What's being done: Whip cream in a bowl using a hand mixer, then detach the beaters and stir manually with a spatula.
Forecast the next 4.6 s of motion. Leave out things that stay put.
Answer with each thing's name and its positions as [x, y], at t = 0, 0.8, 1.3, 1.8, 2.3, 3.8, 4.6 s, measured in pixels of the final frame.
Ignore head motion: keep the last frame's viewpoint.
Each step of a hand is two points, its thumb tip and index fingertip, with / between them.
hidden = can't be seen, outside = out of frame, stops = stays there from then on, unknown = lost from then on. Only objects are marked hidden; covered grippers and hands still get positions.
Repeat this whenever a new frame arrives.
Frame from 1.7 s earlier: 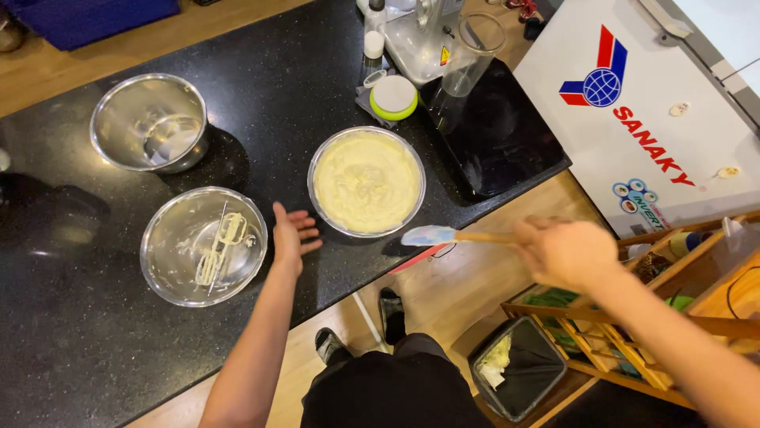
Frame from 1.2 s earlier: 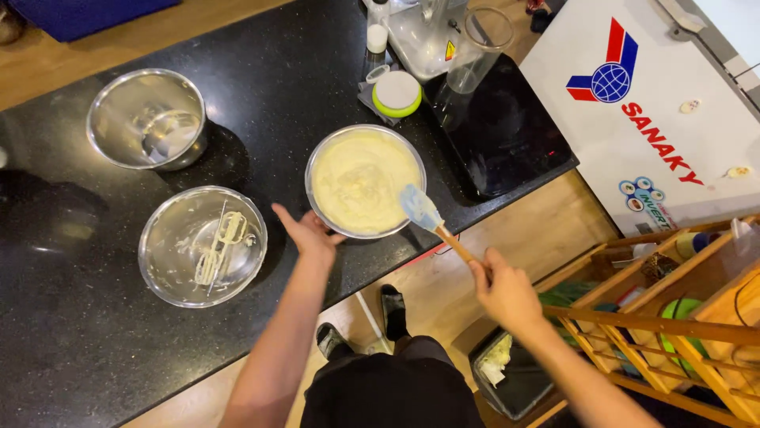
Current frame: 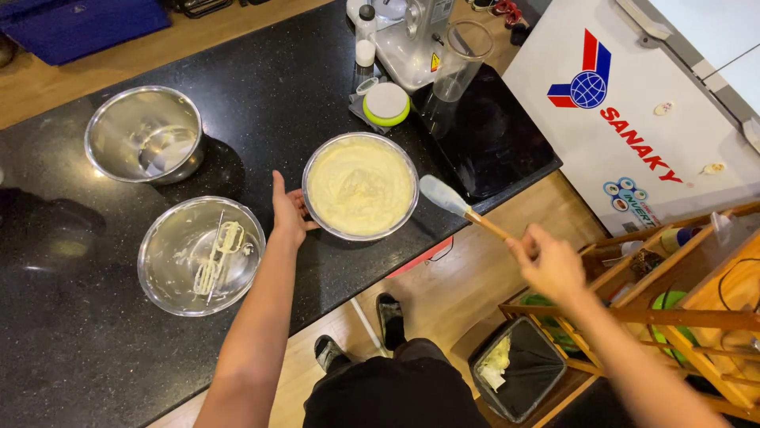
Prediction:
blue spatula with wooden handle: [473, 215] [386, 268] [426, 162] [403, 160] [401, 190] [369, 201] [369, 205]
steel bowl of pale yellow cream: [361, 187] [361, 184] [368, 185] [360, 203] [356, 199] [357, 208] [362, 208]
left hand: [275, 174]/[311, 189] [286, 234]/[327, 237] [279, 184]/[320, 197] [301, 247]/[344, 247] [263, 197]/[310, 212] [305, 268]/[349, 264] [305, 261]/[349, 253]
right hand: [506, 246]/[524, 251] [417, 291]/[432, 300] [460, 181]/[477, 176] [442, 166]/[441, 158] [418, 191]/[420, 184] [383, 199]/[393, 205] [385, 201]/[392, 214]

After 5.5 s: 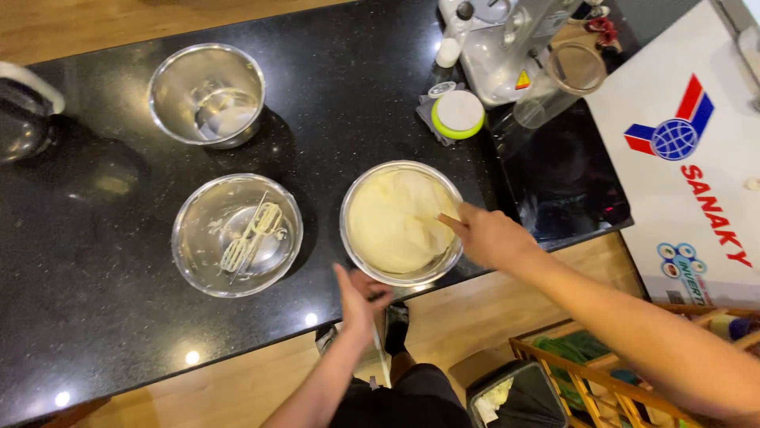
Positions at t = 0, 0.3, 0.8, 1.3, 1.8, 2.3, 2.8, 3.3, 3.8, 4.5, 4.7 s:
blue spatula with wooden handle: [445, 220] [434, 262] [433, 218] [407, 260] [437, 256] [417, 228] [415, 270] [447, 230] [403, 243] [403, 271] [419, 222]
left hand: [334, 266]/[377, 269] [312, 203]/[352, 222] [332, 262]/[368, 269] [314, 240]/[363, 243] [315, 204]/[351, 218] [339, 275]/[384, 273] [306, 199]/[351, 223] [320, 224]/[354, 235] [323, 272]/[369, 261] [308, 232]/[355, 243] [344, 270]/[389, 276]
right hand: [448, 224]/[457, 218] [447, 274]/[446, 266] [439, 222]/[458, 228] [407, 259]/[421, 268] [457, 275]/[451, 261] [430, 229]/[433, 239] [423, 274]/[435, 274] [464, 248]/[450, 226] [404, 237]/[409, 248] [401, 268]/[415, 280] [430, 224]/[428, 233]

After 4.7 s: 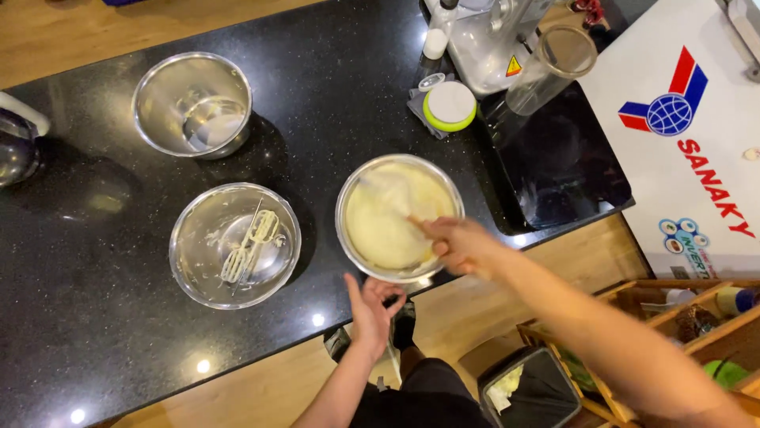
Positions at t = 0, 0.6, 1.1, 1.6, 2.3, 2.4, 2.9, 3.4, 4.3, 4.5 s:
blue spatula with wooden handle: [416, 221] [423, 272] [449, 217] [421, 268] [417, 276] [404, 262] [442, 241] [413, 220] [439, 224] [439, 247]
steel bowl of pale yellow cream: [400, 219] [406, 231] [405, 208] [415, 234] [406, 238] [399, 238] [401, 221] [396, 218] [403, 218] [410, 222]
left hand: [344, 275]/[390, 278] [305, 222]/[350, 243] [320, 224]/[350, 230] [325, 249]/[372, 247] [312, 221]/[360, 238] [313, 259]/[356, 253] [308, 211]/[347, 221] [350, 276]/[389, 282] [336, 266]/[379, 274] [318, 202]/[356, 217]
right hand: [427, 223]/[425, 232] [435, 274]/[459, 272] [472, 226]/[453, 210] [425, 272]/[444, 294] [419, 283]/[448, 294] [400, 267]/[425, 289] [451, 259]/[450, 256] [421, 219]/[420, 240] [438, 226]/[445, 246] [462, 260]/[454, 247]

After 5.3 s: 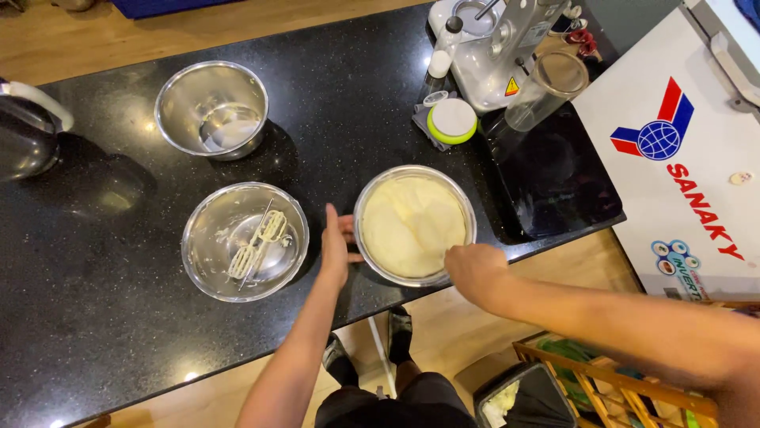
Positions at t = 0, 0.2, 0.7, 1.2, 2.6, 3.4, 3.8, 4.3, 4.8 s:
blue spatula with wooden handle: [444, 253] [427, 285] [448, 236] [410, 247] [422, 281] [414, 275] [429, 221] [403, 276] [442, 266]
steel bowl of pale yellow cream: [414, 226] [417, 247] [402, 229] [407, 240] [420, 241] [407, 236] [388, 224] [398, 241] [411, 223]
left hand: [322, 211]/[354, 219] [320, 216]/[367, 240] [316, 245]/[352, 256] [334, 276]/[375, 269] [330, 225]/[370, 236] [320, 219]/[361, 235] [330, 264]/[365, 270] [306, 245]/[354, 245] [325, 210]/[357, 218]
right hand: [467, 261]/[451, 242] [431, 293]/[457, 297] [450, 260]/[439, 237] [418, 250]/[417, 272] [417, 289]/[444, 304] [413, 283]/[444, 293] [425, 224]/[440, 246] [399, 284]/[432, 301] [467, 279]/[462, 256]

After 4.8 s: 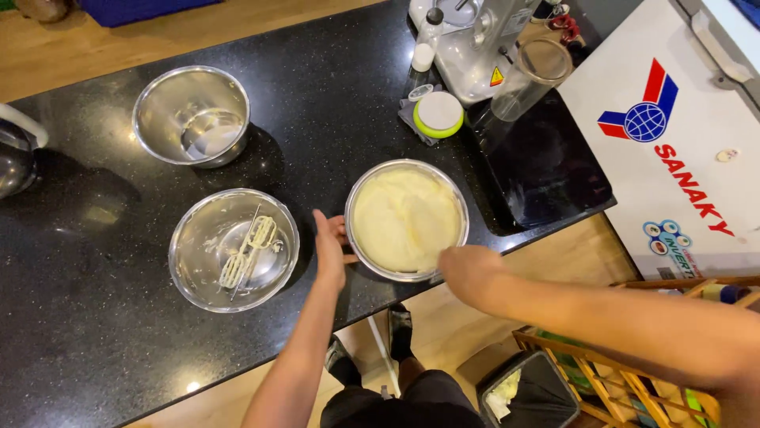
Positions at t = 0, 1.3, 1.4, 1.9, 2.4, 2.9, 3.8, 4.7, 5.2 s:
blue spatula with wooden handle: [439, 264] [411, 240] [426, 225] [415, 293] [438, 247] [399, 239] [426, 222] [444, 239] [406, 238]
steel bowl of pale yellow cream: [406, 221] [400, 229] [399, 220] [411, 251] [397, 224] [393, 234] [409, 217] [407, 220] [400, 239]
left hand: [318, 213]/[351, 220] [338, 277]/[377, 280] [337, 272]/[378, 283] [311, 234]/[365, 249] [305, 236]/[342, 239] [349, 299]/[391, 289] [350, 277]/[391, 283] [319, 234]/[351, 241] [340, 283]/[372, 272]
right hand: [466, 276]/[459, 253] [416, 246]/[421, 270] [427, 228]/[431, 249] [414, 294]/[439, 310] [456, 262]/[436, 237] [409, 243]/[419, 264] [430, 225]/[430, 245] [453, 245]/[448, 236] [406, 242]/[415, 264]

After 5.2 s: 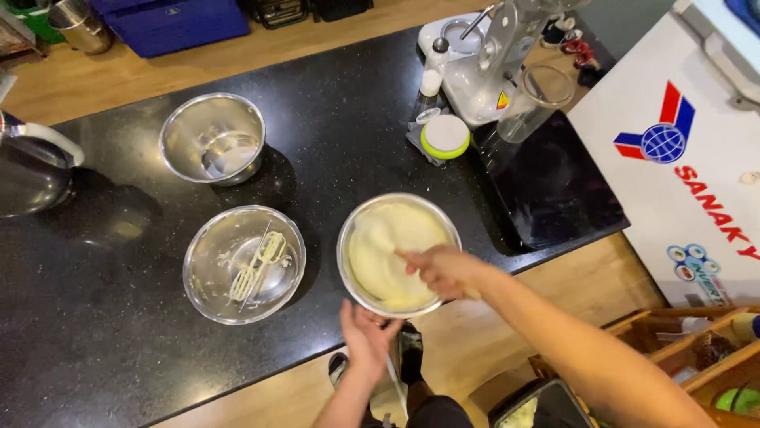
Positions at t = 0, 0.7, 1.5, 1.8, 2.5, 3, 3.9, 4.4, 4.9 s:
blue spatula with wooden handle: [405, 254] [403, 279] [409, 289] [438, 230] [427, 237] [464, 248] [452, 228] [443, 288] [456, 231]
steel bowl of pale yellow cream: [399, 256] [406, 263] [405, 257] [401, 235] [415, 245] [401, 244] [401, 233] [403, 243] [401, 233]
left hand: [342, 299]/[374, 289] [320, 273]/[363, 271] [319, 254]/[365, 261] [344, 284]/[387, 295] [366, 297]/[407, 294] [330, 269]/[355, 280] [340, 232]/[355, 242] [317, 238]/[359, 254] [328, 257]/[360, 264]
right hand: [405, 259]/[414, 280] [398, 284]/[415, 305] [404, 293]/[424, 311] [437, 230]/[442, 250] [428, 237]/[433, 257] [470, 264]/[495, 255] [470, 235]/[448, 220] [448, 287]/[467, 305] [472, 244]/[467, 232]

